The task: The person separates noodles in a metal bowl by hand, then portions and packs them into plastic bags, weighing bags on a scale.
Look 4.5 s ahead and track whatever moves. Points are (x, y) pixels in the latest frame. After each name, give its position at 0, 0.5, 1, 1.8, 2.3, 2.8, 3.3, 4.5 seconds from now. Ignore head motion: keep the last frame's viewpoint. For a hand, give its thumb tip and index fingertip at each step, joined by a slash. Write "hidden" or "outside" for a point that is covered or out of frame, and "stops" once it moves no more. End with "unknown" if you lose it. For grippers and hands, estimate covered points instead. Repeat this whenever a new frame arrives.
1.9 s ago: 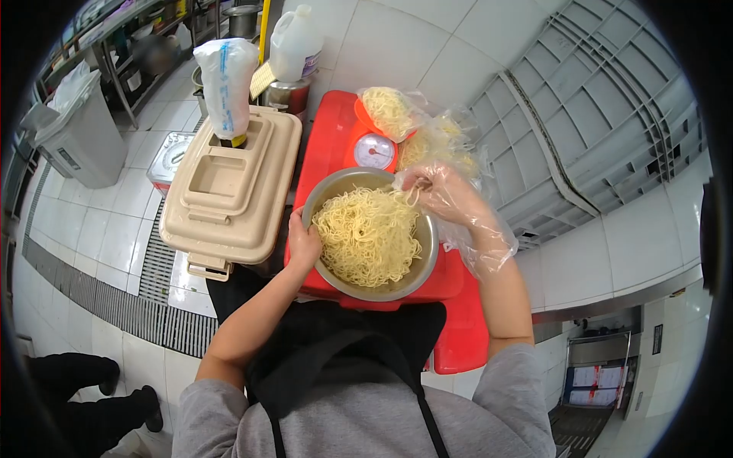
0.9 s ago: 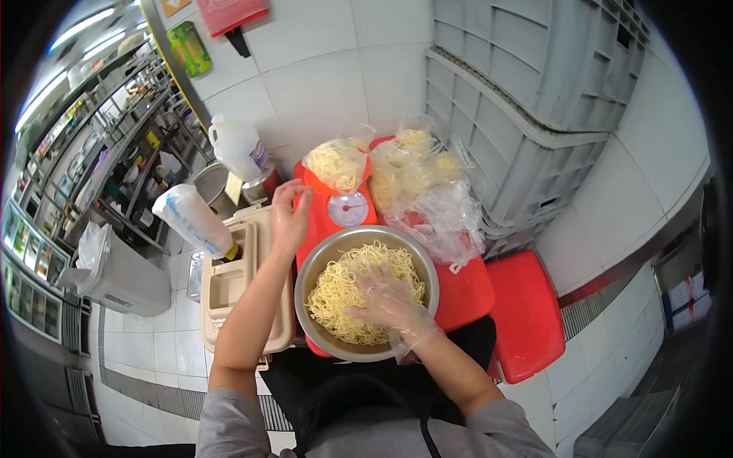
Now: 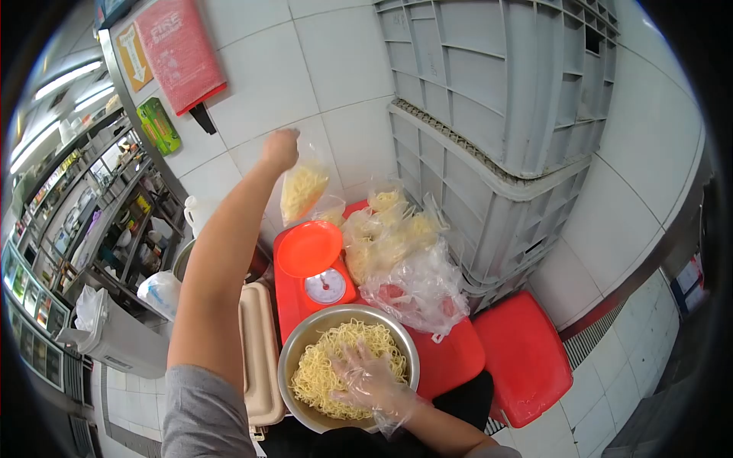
clear plastic bag of noodles: (304, 187) (362, 203) (338, 203) stops
clear plastic portion bag: hidden hidden hidden hidden (121, 257) (107, 237) (246, 349) (257, 388)
large handful of yellow noodles: hidden hidden hidden hidden hidden hidden (333, 361) (245, 310)
left hand: (288, 149)/(295, 137) (347, 197)/(356, 178) (330, 226)/(342, 210) (143, 296)/(140, 280) (142, 277)/(142, 276) (88, 196)/(87, 185) (175, 325)/(184, 324) (248, 398)/(240, 380)
right hand: (335, 392)/(333, 352) (341, 391)/(335, 349) (338, 391)/(332, 352) (326, 397)/(329, 359) (327, 395)/(331, 357) (335, 392)/(327, 364) (328, 353)/(320, 333) (178, 248)/(191, 203)

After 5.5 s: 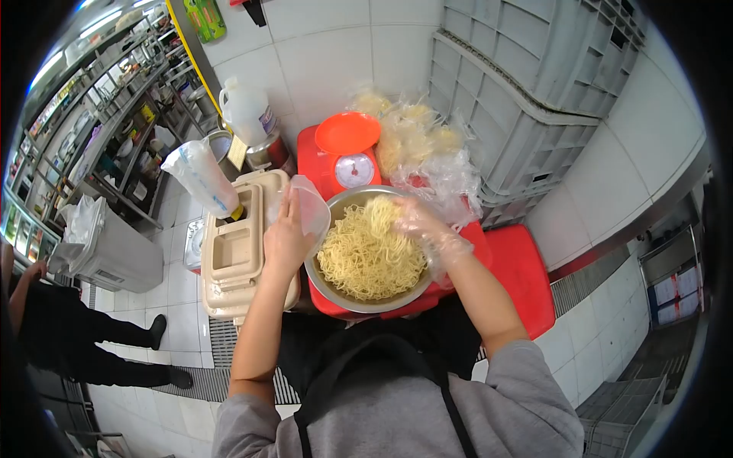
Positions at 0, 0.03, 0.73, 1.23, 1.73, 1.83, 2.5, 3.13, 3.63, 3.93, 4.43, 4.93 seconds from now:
clear plastic portion bag: (307, 210) (310, 210) (352, 189) (359, 219) (338, 232) (340, 231) (333, 234) (332, 238) (333, 234) (332, 248) (330, 235) (336, 237)
large handful of yellow noodles: (385, 221) (384, 211) (362, 209) (359, 228) hidden hidden hidden hidden hidden hidden hidden hidden
small clump of yellow noodles: hidden hidden hidden hidden hidden hidden hidden (389, 218) (318, 158) (311, 220) hidden hidden
left hand: (306, 232)/(292, 189) (310, 231)/(295, 186) (365, 241)/(376, 214) (340, 233)/(341, 186) (327, 235)/(328, 190) (332, 233)/(332, 186) (315, 224)/(318, 211) (311, 224)/(317, 216) (322, 232)/(324, 196) (313, 235)/(318, 200) (310, 236)/(315, 196) (322, 235)/(326, 197)
right hand: (386, 227)/(380, 205) (389, 216)/(381, 197) (360, 213)/(352, 204) (376, 219)/(372, 182) (385, 208)/(381, 204) (362, 196)/(359, 191) (377, 224)/(374, 218) (392, 203)/(386, 194) (313, 129)/(310, 122) (311, 225)/(304, 224) (348, 243)/(350, 229) (316, 197)/(308, 184)

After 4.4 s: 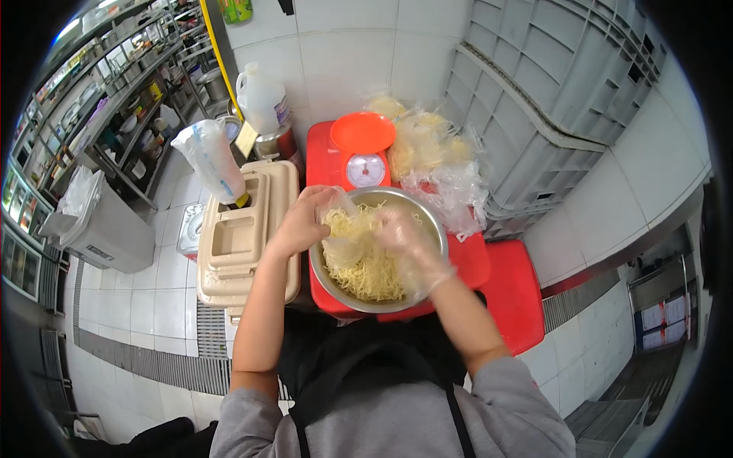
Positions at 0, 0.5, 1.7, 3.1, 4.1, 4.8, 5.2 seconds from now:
clear plastic portion bag: (345, 231) (351, 233) (349, 229) (355, 226) (371, 128) stops
left hand: (325, 230)/(333, 191) (338, 230)/(345, 192) (321, 227)/(339, 200) (330, 224)/(342, 187) (357, 158)/(360, 150) (324, 239)/(322, 223) (325, 241)/(324, 225)
right hand: (361, 240)/(363, 227) (341, 191)/(333, 177) (382, 218)/(375, 218) (375, 169)/(369, 159) (398, 267)/(401, 247) (399, 268)/(396, 246) (401, 257)/(397, 252)

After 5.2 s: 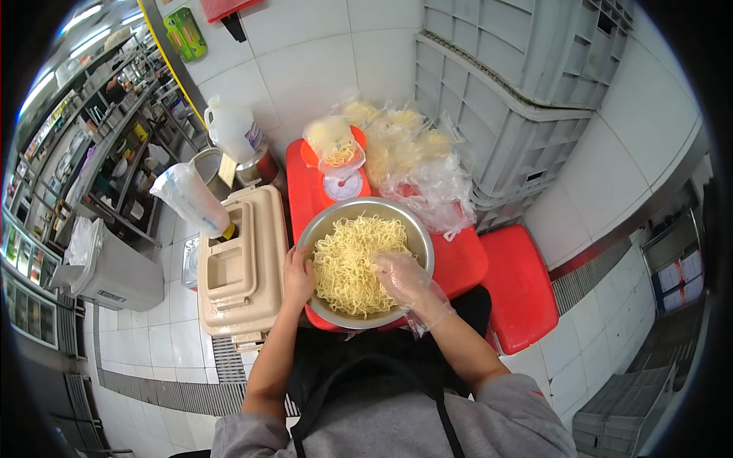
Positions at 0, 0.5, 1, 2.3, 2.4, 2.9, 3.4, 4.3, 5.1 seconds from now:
clear plastic portion bag: (333, 143) (334, 143) (318, 188) (332, 115) (342, 127) (338, 142) stops
small clump of yellow noodles: hidden (379, 209) (356, 83) hidden hidden hidden hidden hidden hidden
left hand: (308, 262)/(305, 247) (332, 157)/(332, 143) (309, 153)/(315, 128) (304, 114)/(316, 90) (313, 138)/(322, 113) (323, 195)/(326, 182) (312, 254)/(301, 235) (344, 201)/(340, 191) (312, 253)/(300, 239)
right hand: (380, 269)/(377, 264) (384, 190)/(383, 182) (364, 18)/(354, 12) (372, 268)/(372, 257) (373, 269)/(373, 257) (373, 274)/(374, 251) (372, 266)/(373, 260) (382, 249)/(386, 252) (349, 203)/(360, 202)

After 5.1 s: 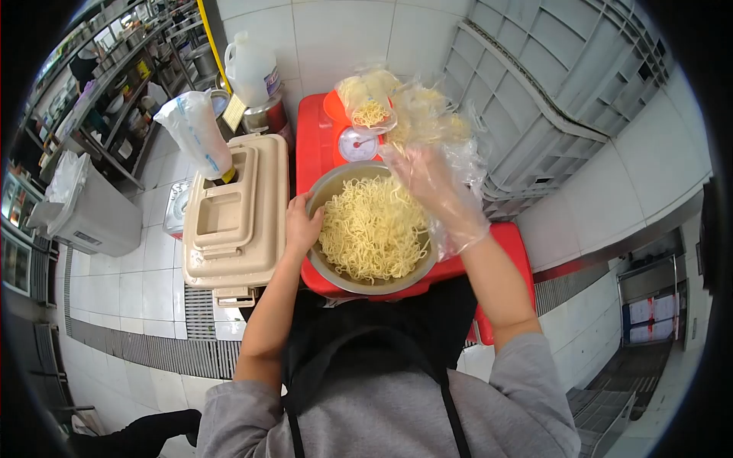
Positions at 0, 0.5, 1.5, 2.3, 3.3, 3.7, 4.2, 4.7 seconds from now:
clear plastic portion bag: (365, 102) (365, 102) (367, 100) (365, 186) (365, 99) stops
few strands of yellow noodles: hidden hidden (470, 7) (384, 98) hidden hidden hidden hidden
left hand: (320, 209)/(309, 193) (321, 211)/(311, 195) (357, 100)/(359, 88) (348, 179)/(367, 164) (352, 106)/(361, 76) (348, 128)/(348, 127) (316, 202)/(306, 196) (316, 202)/(306, 197)
right hand: (388, 160)/(396, 162) (391, 209)/(387, 206) outside (393, 61)/(380, 55) (404, 234)/(401, 230) (392, 240)/(392, 233) stops

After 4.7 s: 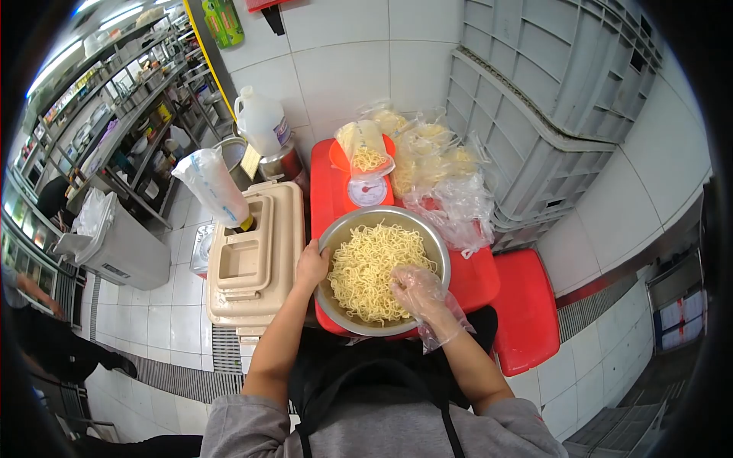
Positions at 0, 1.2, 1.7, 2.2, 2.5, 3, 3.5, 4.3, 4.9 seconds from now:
clear plastic portion bag: (364, 149) (364, 149) (365, 145) (298, 175) (293, 214) (279, 216) (279, 216) (279, 216) hidden
empty clear plastic bag: hidden hidden hidden hidden hidden hidden hidden (174, 139) (285, 192)
left hand: (327, 249)/(318, 244) (325, 246)/(314, 232) (350, 154)/(354, 147) (297, 139)/(312, 131) (281, 190)/(286, 183) (229, 155)/(235, 144) (186, 157)/(185, 155) (156, 118)/(153, 118) (269, 130)/(284, 117)
right hand: (394, 285)/(396, 276) (394, 285)/(395, 277) (394, 287)/(396, 279) (393, 286)/(394, 274) (391, 287)/(396, 281) (391, 287)/(393, 275) (389, 287)/(394, 281) (389, 288)/(393, 278) (381, 244)/(386, 230)

